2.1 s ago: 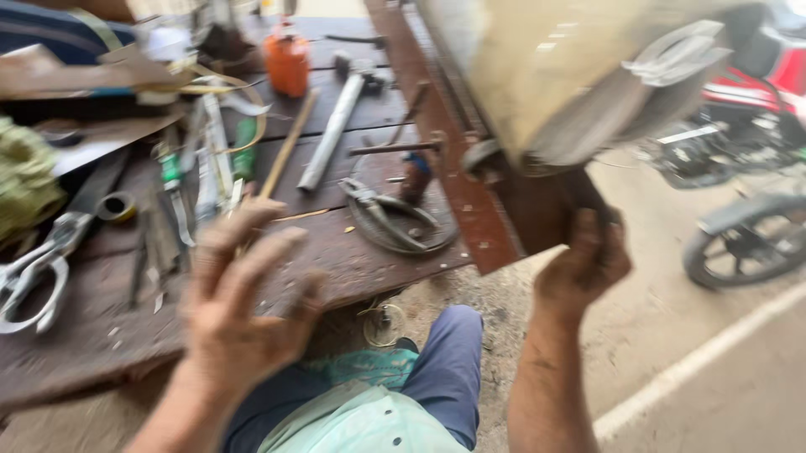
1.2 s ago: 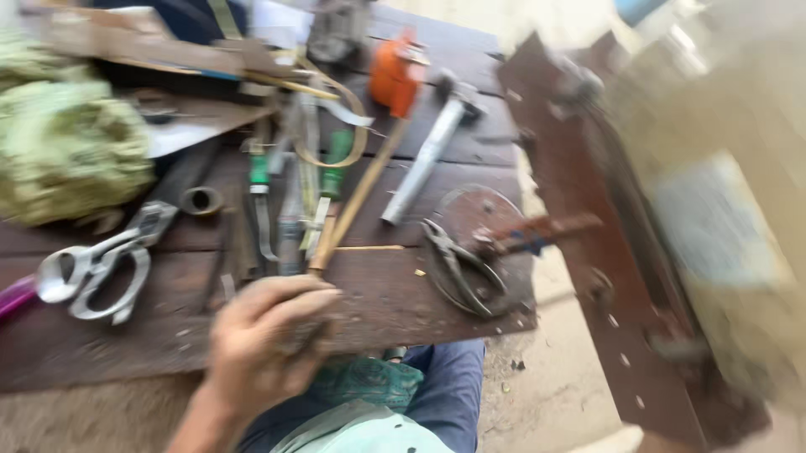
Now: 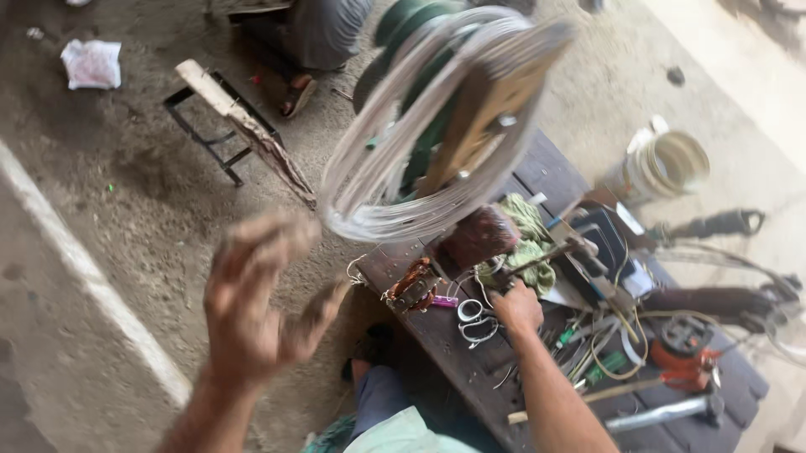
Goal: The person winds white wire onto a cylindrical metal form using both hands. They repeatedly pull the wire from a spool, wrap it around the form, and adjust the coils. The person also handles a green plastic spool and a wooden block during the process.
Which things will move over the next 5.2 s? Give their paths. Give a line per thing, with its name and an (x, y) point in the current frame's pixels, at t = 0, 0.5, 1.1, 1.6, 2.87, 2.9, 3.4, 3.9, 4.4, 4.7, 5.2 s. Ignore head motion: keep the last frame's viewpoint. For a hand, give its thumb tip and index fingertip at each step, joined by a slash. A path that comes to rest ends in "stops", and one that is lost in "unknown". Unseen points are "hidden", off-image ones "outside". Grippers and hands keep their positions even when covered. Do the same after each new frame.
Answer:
bundle of white wire coils: (416, 138) (456, 112) (448, 117) (446, 147) (449, 139) (449, 137) (462, 119) (465, 117) (464, 130) (458, 147) (449, 149)
green stepped plastic spool: (405, 63) (462, 68) (425, 72) (455, 111) (425, 77) (424, 79) (438, 99) (436, 92) (433, 95) (427, 106) (420, 95)
wooden winder arm with holes: (485, 107) (527, 125) (483, 135) (516, 165) (495, 143) (492, 147) (511, 167) (508, 160) (503, 163) (493, 175) (478, 171)
silver open-ended wrench: hidden hidden hidden hidden (669, 411) (650, 414) (389, 329) (531, 225) (612, 114) (641, 79) (600, 79)
left hand: (344, 284)/(319, 234) (418, 152)/(390, 95) (407, 164)/(393, 136) (329, 141)/(354, 119) (363, 135)/(439, 116) (362, 138)/(440, 123) (367, 152)/(436, 160) (379, 178)/(438, 162) (398, 128)/(431, 158) (392, 136)/(421, 161) (384, 129)/(419, 147)
right hand: (485, 286)/(511, 276) (500, 282)/(523, 273) (492, 279)/(526, 282) (518, 286)/(540, 279) (718, 413)/(703, 409) (732, 430)/(709, 418) (381, 334)/(388, 320) (501, 274)/(523, 243) (666, 90)/(620, 116) (701, 38)/(628, 91) (600, 38)/(593, 86)

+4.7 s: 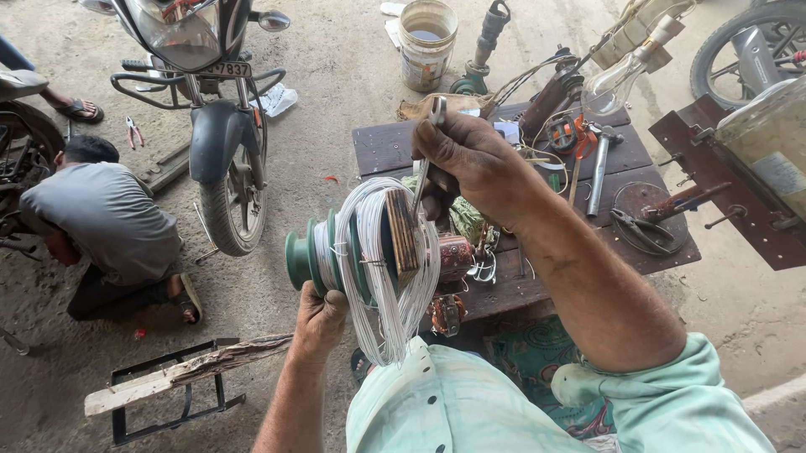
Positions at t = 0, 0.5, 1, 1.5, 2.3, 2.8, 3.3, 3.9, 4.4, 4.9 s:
bundle of white wire coils: (384, 267) (381, 274) (385, 268) (379, 264) (385, 264) (380, 262) (383, 261) (372, 264) (373, 264) (352, 273)
green stepped plastic spool: (321, 257) (316, 264) (320, 256) (318, 250) (323, 246) (319, 245) (319, 246) (312, 246) (313, 249) (294, 259)
wooden winder arm with holes: (401, 234) (399, 247) (402, 232) (400, 230) (403, 222) (398, 226) (399, 223) (390, 224) (393, 226) (384, 234)
silver open-ended wrench: (426, 157) (421, 191) (442, 282) (471, 313) (447, 289) (445, 168) (470, 298) (457, 189) (422, 271) (537, 295)
left hand: (335, 299)/(359, 279) (333, 307)/(353, 281) (328, 289)/(357, 276) (328, 282)/(355, 264) (333, 276)/(359, 259) (329, 277)/(352, 260) (323, 284)/(338, 290) (318, 280)/(346, 258) (319, 282)/(345, 260) (299, 298)/(332, 259)
right hand: (430, 127)/(422, 158) (401, 187)/(415, 189) (432, 319)/(439, 305) (460, 360)/(468, 331) (440, 332)/(451, 322) (450, 146)/(435, 174) (451, 348)/(462, 329) (459, 177)/(448, 184) (410, 308)/(419, 303) (526, 291)/(531, 294)

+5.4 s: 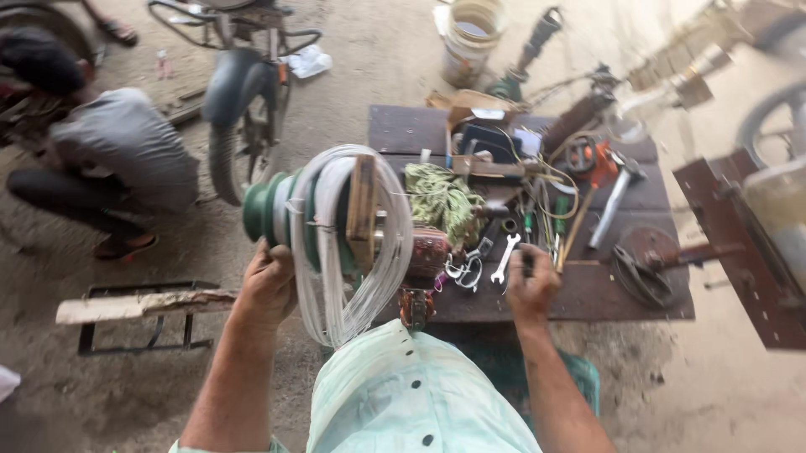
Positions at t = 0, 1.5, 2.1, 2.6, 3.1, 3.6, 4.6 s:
left hand: (280, 254)/(316, 223) (292, 274)/(321, 250) (290, 273)/(313, 246) (288, 274)/(314, 246) (286, 276)/(311, 243) stops
right hand: (516, 244)/(524, 237) (394, 246)/(395, 221) (390, 245)/(389, 223) (407, 234)/(409, 224) (388, 252)/(388, 220) (384, 249)/(401, 193) (386, 246)/(394, 198)

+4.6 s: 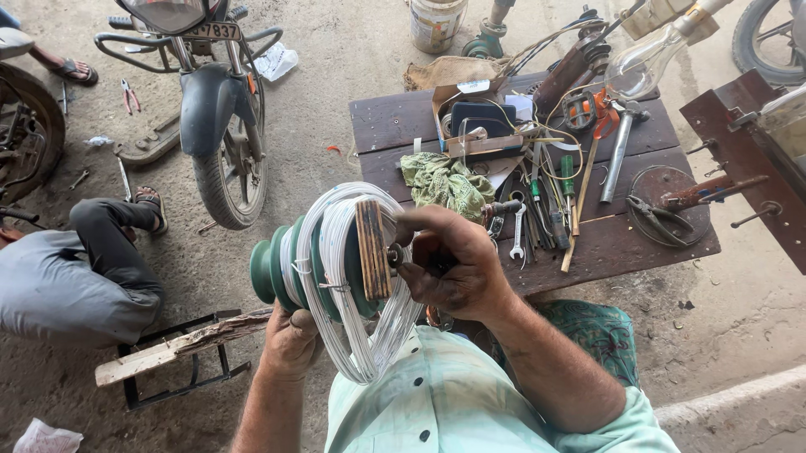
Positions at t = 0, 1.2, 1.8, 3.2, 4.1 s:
bundle of white wire coils: (355, 279) (361, 280) (379, 270) (415, 246) (381, 244)
green stepped plastic spool: (290, 268) (293, 274) (333, 263) (361, 261) (346, 255)
left hand: (301, 319)/(323, 273) (310, 338)/(326, 265) (347, 312)/(370, 293) (355, 282)/(375, 258) (317, 295)/(324, 254)
right hand: (399, 269)/(397, 220) (493, 251)/(511, 226) (384, 404)/(388, 345) (396, 349)/(421, 344) (397, 330)/(407, 329)

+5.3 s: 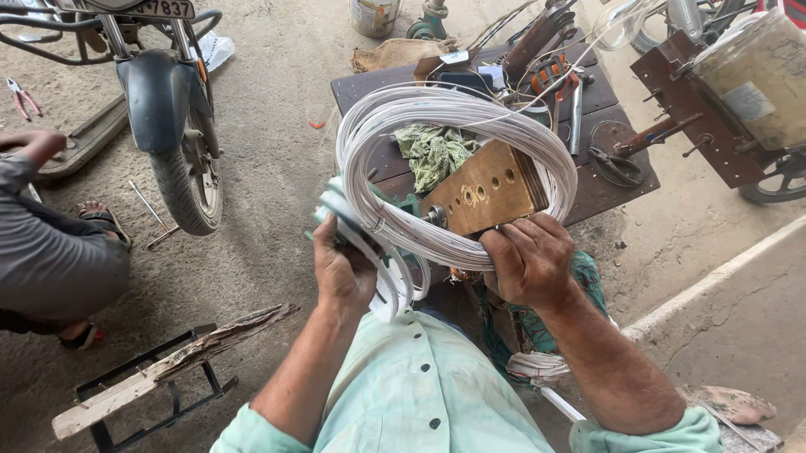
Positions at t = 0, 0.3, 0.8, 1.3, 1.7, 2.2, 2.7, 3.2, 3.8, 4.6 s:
bundle of white wire coils: (447, 182) (453, 185) (475, 175) (711, 200) (674, 267) (689, 311) (655, 327) (618, 333) (622, 319) (651, 314)
green stepped plastic spool: (353, 220) (358, 243) (360, 286) (486, 348) (610, 313) (685, 293) (633, 292) (588, 310) (522, 353) (381, 212)
left hand: (328, 215)/(353, 210) (341, 258)/(363, 240) (348, 314)/(351, 274) (450, 390)/(445, 312) (573, 340)/(577, 292) (639, 298)/(653, 278) (560, 271)/(598, 283) (555, 335)/(565, 326) (486, 366)/(499, 360) (328, 231)/(374, 198)
right hand: (476, 239)/(491, 236) (476, 243)/(492, 240) (495, 245)/(515, 238) (666, 301)/(652, 279) (647, 338)/(619, 347) (601, 387)/(627, 353) (575, 380)/(586, 360) (586, 389)/(615, 379) (602, 365)/(618, 350) (639, 350)/(656, 339)

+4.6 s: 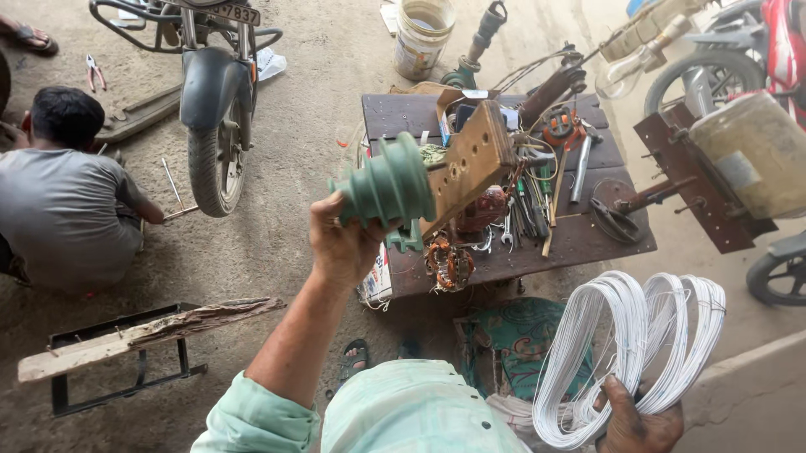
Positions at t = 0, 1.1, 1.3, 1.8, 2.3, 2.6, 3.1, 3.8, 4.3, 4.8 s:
bundle of white wire coils: (626, 350) (617, 352) (621, 350) (636, 334) (701, 356) (742, 355) (732, 340) (756, 317) (687, 326) (706, 286)
green stepped plastic spool: (384, 185) (415, 170) (404, 177) (371, 170) hidden hidden hidden hidden hidden hidden
left hand: (335, 194)/(381, 178) (377, 178)/(401, 169) (359, 189)/(382, 188) (530, 329)/(523, 298) (733, 350)/(713, 317) (760, 362)/(732, 321) (790, 345)/(750, 284) (793, 320)/outside outside (657, 312)/(666, 245)
right hand: (610, 384)/(628, 376) (599, 379)/(618, 373) (604, 380)/(619, 372) (618, 379)/(636, 366) (690, 440)/(664, 396) (735, 441)/(706, 407) (675, 446)/(678, 419) (740, 300)/(775, 262) (756, 280)/(773, 270) (748, 295)/(746, 287)

